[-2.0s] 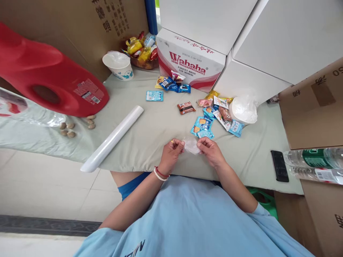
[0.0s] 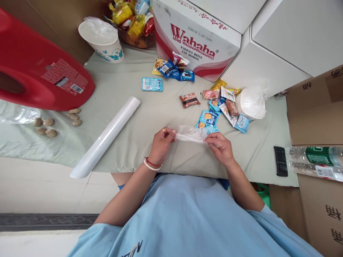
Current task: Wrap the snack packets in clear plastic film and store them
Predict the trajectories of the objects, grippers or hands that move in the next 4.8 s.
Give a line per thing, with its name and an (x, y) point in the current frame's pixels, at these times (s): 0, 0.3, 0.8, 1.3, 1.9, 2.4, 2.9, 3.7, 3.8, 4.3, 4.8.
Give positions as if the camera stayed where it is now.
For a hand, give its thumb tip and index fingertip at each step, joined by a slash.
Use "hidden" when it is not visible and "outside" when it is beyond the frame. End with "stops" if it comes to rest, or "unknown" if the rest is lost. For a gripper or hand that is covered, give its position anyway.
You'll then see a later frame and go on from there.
clear plastic film sheet: (191, 134) (191, 140) (189, 136) (192, 138) (189, 135) (175, 139) (195, 152) (190, 152) (188, 147) (172, 135) (174, 132)
left hand: (177, 130)/(173, 134) (176, 128)/(174, 130) (182, 139)/(175, 130) (174, 139)/(170, 139) (158, 138)/(152, 136) (158, 139)/(152, 140) (173, 148)/(180, 147) (174, 152)/(178, 141) (171, 147)/(173, 136) (152, 112)/(151, 107) (125, 47)/(120, 53)
right hand: (209, 142)/(203, 143) (211, 144)/(203, 148) (202, 141)/(198, 132) (226, 126)/(225, 125) (231, 141)/(230, 145) (191, 144)/(185, 140) (216, 155)/(209, 153) (191, 122)/(187, 123) (193, 112)/(188, 112) (166, 149)/(161, 138) (165, 149)/(161, 143)

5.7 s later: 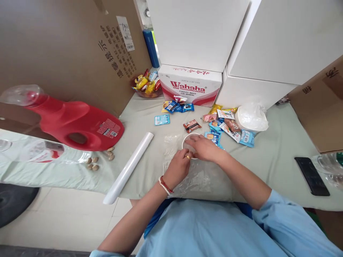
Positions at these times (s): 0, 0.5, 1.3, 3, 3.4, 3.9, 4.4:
clear plastic film sheet: (194, 173) (194, 173) (194, 173) (194, 173) (193, 163) (185, 160) (188, 165)
white paper cup with blue pattern: (191, 144) (192, 146) (189, 149) (286, 108) stops
crumpled clear plastic wad: (167, 127) (191, 146) hidden (253, 113) stops
left hand: (187, 160)/(193, 157) (187, 161)/(182, 148) (189, 159)/(181, 149) (186, 158)/(187, 155) (180, 155)/(184, 153) (170, 159)/(176, 155) (172, 161)/(179, 155)

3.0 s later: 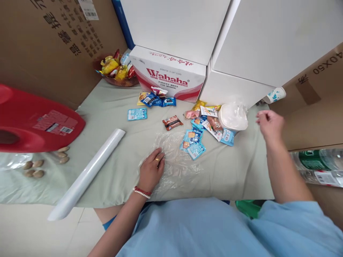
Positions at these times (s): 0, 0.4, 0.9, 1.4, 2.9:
clear plastic film sheet: (176, 166) (171, 165) (163, 161) (167, 166) (167, 166)
pink translucent plastic bowl: (118, 76) (118, 76) (118, 76) (118, 75) (271, 102)
bunch of assorted snack packets: (117, 67) (117, 67) (117, 67) (115, 65) (164, 110)
left hand: (164, 159)/(166, 155) (157, 156)/(162, 153) (145, 160)/(153, 156) (148, 163)/(156, 155) (152, 159)/(156, 155)

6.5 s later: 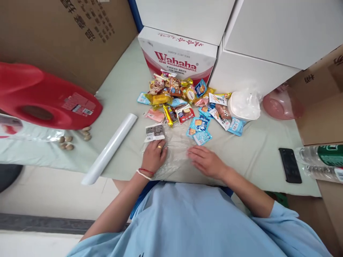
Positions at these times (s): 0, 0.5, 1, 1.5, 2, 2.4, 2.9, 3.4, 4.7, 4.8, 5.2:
clear plastic film sheet: (176, 153) (176, 158) (176, 161) (177, 162) (179, 161) (173, 161) (182, 160) stops
dark snack packet with white border: (155, 133) (155, 133) (155, 133) (145, 129) (141, 121) (168, 151) (169, 155) stops
left hand: (166, 147)/(166, 142) (153, 145)/(158, 143) (155, 149)/(156, 140) (157, 149)/(157, 139) stops
right hand: (197, 162)/(190, 157) (200, 196)/(193, 195) (176, 152)/(170, 150) (152, 131)/(147, 130) (146, 126)/(143, 123) (169, 160)/(166, 151) (163, 113)/(158, 103) (181, 113)/(177, 103) (194, 101)/(192, 102) (198, 92)/(195, 92) (193, 93)/(189, 91)

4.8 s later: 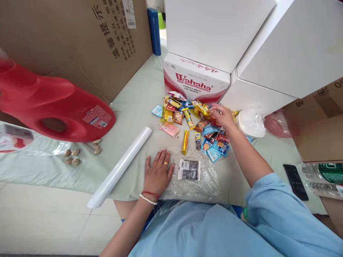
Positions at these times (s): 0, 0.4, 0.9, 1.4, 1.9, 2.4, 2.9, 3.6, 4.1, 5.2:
clear plastic film sheet: (193, 177) (192, 177) (193, 178) (186, 180) (177, 177) (186, 178) (183, 176) (185, 180) (186, 177) (182, 170)
red and white snack packet: hidden (203, 106) (199, 149) (186, 170) (190, 172) (192, 172) (189, 176) stops
left hand: (172, 164)/(171, 152) (172, 164)/(171, 152) (173, 164)/(171, 152) (172, 164)/(171, 153) (153, 164)/(156, 159) (167, 198)/(174, 193) (171, 177)/(174, 163) (154, 197)/(169, 186) (158, 196)/(162, 195) (137, 174)/(135, 168)
right hand: (212, 109)/(208, 110) (204, 109)/(200, 107) (202, 145)/(198, 146) (187, 175)/(182, 167) (192, 182)/(188, 172) (208, 181)/(203, 178) (191, 184)/(188, 169) (209, 192)/(198, 184) (216, 196)/(212, 196) (205, 155)/(202, 151)

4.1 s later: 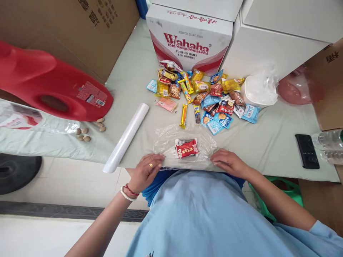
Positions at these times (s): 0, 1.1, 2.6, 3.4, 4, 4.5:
left hand: (160, 164)/(164, 164) (137, 146)/(134, 140) (176, 136)/(175, 122) (168, 146)/(166, 146) (182, 149)/(189, 145) (183, 148)/(182, 142)
right hand: (214, 163)/(211, 164) (203, 127)/(201, 124) (185, 158)/(177, 156) (186, 157)/(176, 157) (201, 143)/(200, 137) (187, 143)/(186, 145)

